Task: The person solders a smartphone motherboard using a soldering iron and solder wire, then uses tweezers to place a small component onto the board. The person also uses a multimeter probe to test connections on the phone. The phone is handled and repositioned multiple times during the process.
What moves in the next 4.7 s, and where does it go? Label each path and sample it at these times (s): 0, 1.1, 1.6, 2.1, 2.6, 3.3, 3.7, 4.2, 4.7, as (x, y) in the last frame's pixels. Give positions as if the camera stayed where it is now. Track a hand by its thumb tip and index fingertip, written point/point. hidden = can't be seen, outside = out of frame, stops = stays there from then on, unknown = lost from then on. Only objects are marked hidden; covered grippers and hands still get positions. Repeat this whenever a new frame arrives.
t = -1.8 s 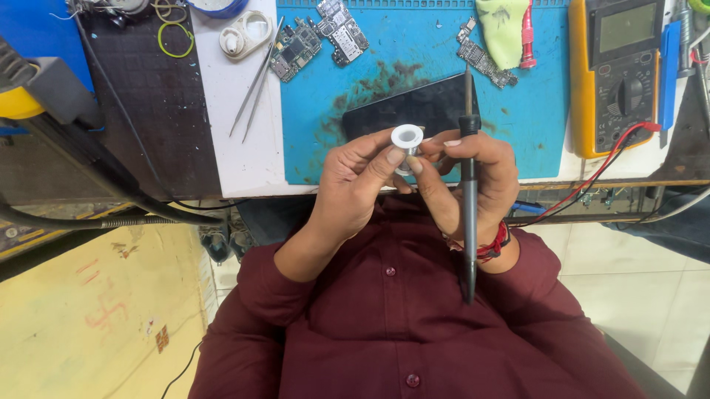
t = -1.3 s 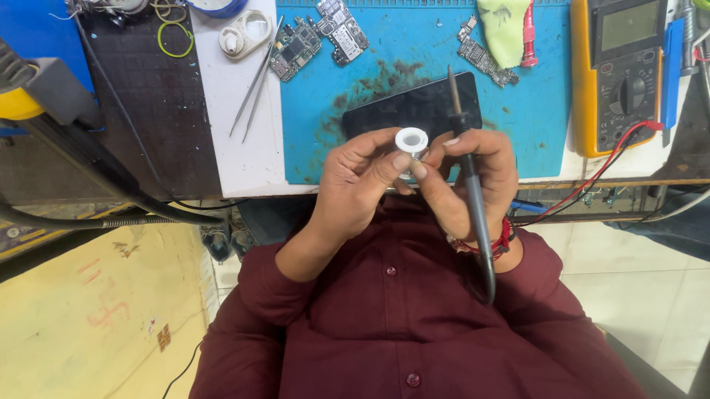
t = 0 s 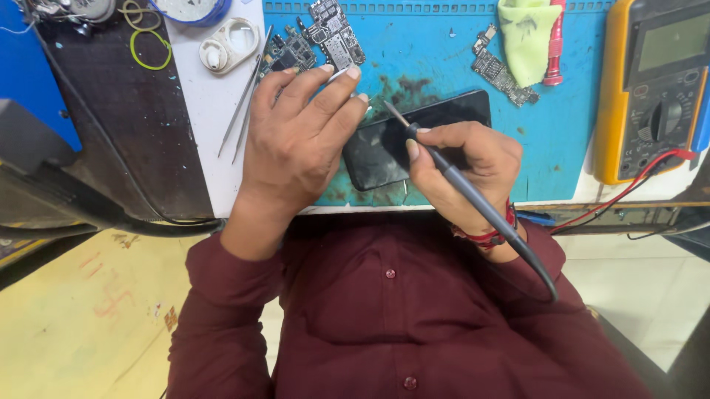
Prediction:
grey soldering iron: (455, 180) (434, 180) (441, 182) (450, 184) (453, 188) (478, 193) (537, 218) (510, 237) (507, 233)
white spool of solder wire: (344, 78) (342, 74) (341, 78) (322, 96) (304, 114) stops
black smartphone with open back: (415, 137) (415, 137) (415, 137) (415, 137) (399, 137) (409, 142) (428, 115) (435, 117) (436, 116)
left hand: (345, 116)/(357, 97) (339, 111)/(356, 96) (346, 116)/(359, 97) (314, 92)/(325, 56) (392, 203)/(372, 149) (387, 200)/(373, 154) (402, 163)/(380, 129) (405, 154)/(395, 137) (406, 154)/(394, 137)
right hand: (415, 142)/(426, 133) (400, 145)/(400, 133) (400, 142)/(402, 128) (404, 142)/(414, 130) (405, 143)/(415, 131) (440, 154)/(453, 144) (516, 190)/(538, 179) (482, 216)/(491, 198) (478, 208)/(487, 191)

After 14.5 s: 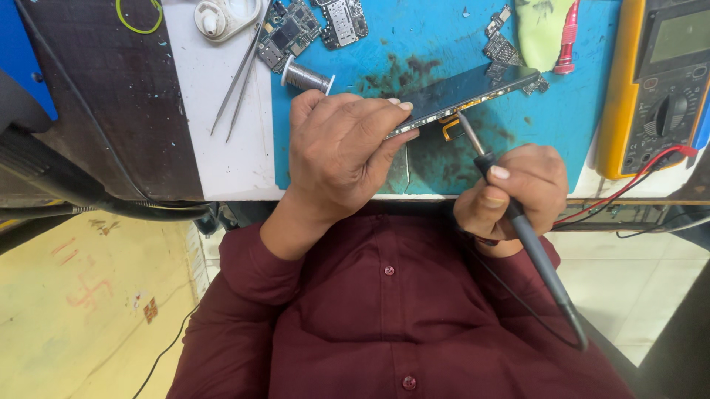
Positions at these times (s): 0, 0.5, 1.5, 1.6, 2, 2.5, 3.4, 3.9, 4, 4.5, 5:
grey soldering iron: (515, 212) (519, 212) (520, 220) (513, 212) (511, 212) (507, 213) (508, 214) (506, 213) (505, 214) (500, 220) (498, 220)
left hand: (412, 132)/(404, 108) (412, 132)/(403, 110) (397, 128)/(426, 110) (401, 128)/(425, 110) (398, 124)/(424, 108) (401, 123)/(427, 110) (402, 124)/(426, 112) stops
right hand: (488, 184)/(497, 168) (494, 179)/(500, 168) (489, 188)/(499, 178) (482, 184)/(494, 172) (479, 177)/(488, 167) (474, 175)/(487, 165) (477, 175)/(487, 167) (471, 177)/(484, 167) (469, 180)/(483, 170) (464, 187)/(478, 173) (463, 183)/(476, 174)

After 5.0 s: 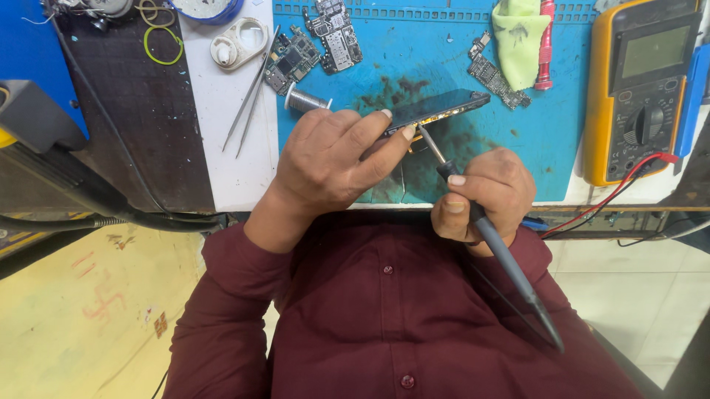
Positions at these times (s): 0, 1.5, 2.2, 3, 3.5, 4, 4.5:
grey soldering iron: (480, 222) (545, 215) (587, 225) (549, 200) (525, 188) (463, 201) (464, 199)
black smartphone with open back: (416, 113) (413, 101) (564, 42) (538, 53) stops
phone motherboard with silver shields: (334, 35) (334, 35) (334, 35) (371, 45) (392, 122) (381, 121) (382, 121)
left hand: (391, 140)/(407, 128) (388, 117)/(381, 102) (537, 87)/(542, 35) (368, 74)/(373, 23) (404, 149)/(378, 95) (373, 144)/(367, 117) (372, 140)/(370, 117)
right hand: (447, 188)/(459, 180) (545, 219)/(551, 179) (588, 223)/(596, 180) (544, 187)/(551, 154) (507, 173)/(525, 144) (426, 169)/(438, 161) (420, 162)/(432, 158)

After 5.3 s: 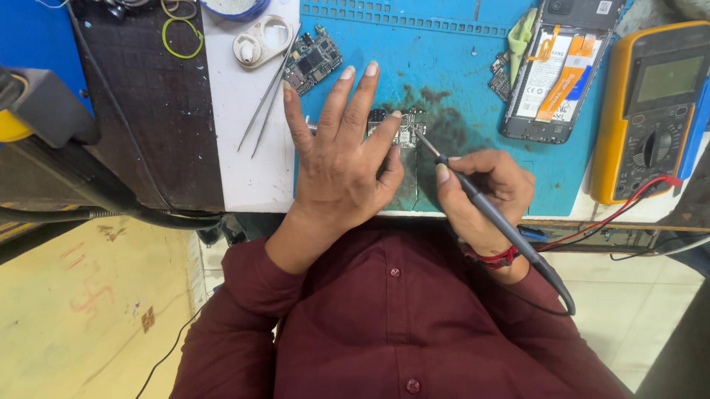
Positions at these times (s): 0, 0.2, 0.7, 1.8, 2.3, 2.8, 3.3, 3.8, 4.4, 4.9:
grey soldering iron: (486, 208) (487, 210) (489, 212) (446, 187) (455, 186) (447, 184) (454, 185) (455, 181) (503, 194) (492, 215)
metal tweezers: (267, 96) (267, 96) (267, 96) hidden (266, 92) (153, 86) (114, 30) (196, 32) (288, 116) (355, 148)
right hand: (446, 167)/(459, 166) (447, 167)/(460, 167) (449, 170)/(460, 168) (419, 160)/(438, 128) (419, 162)/(443, 129) (415, 158)/(441, 124) (413, 160)/(444, 122) (412, 158)/(443, 120) (475, 162)/(492, 144) (448, 169)/(464, 171)

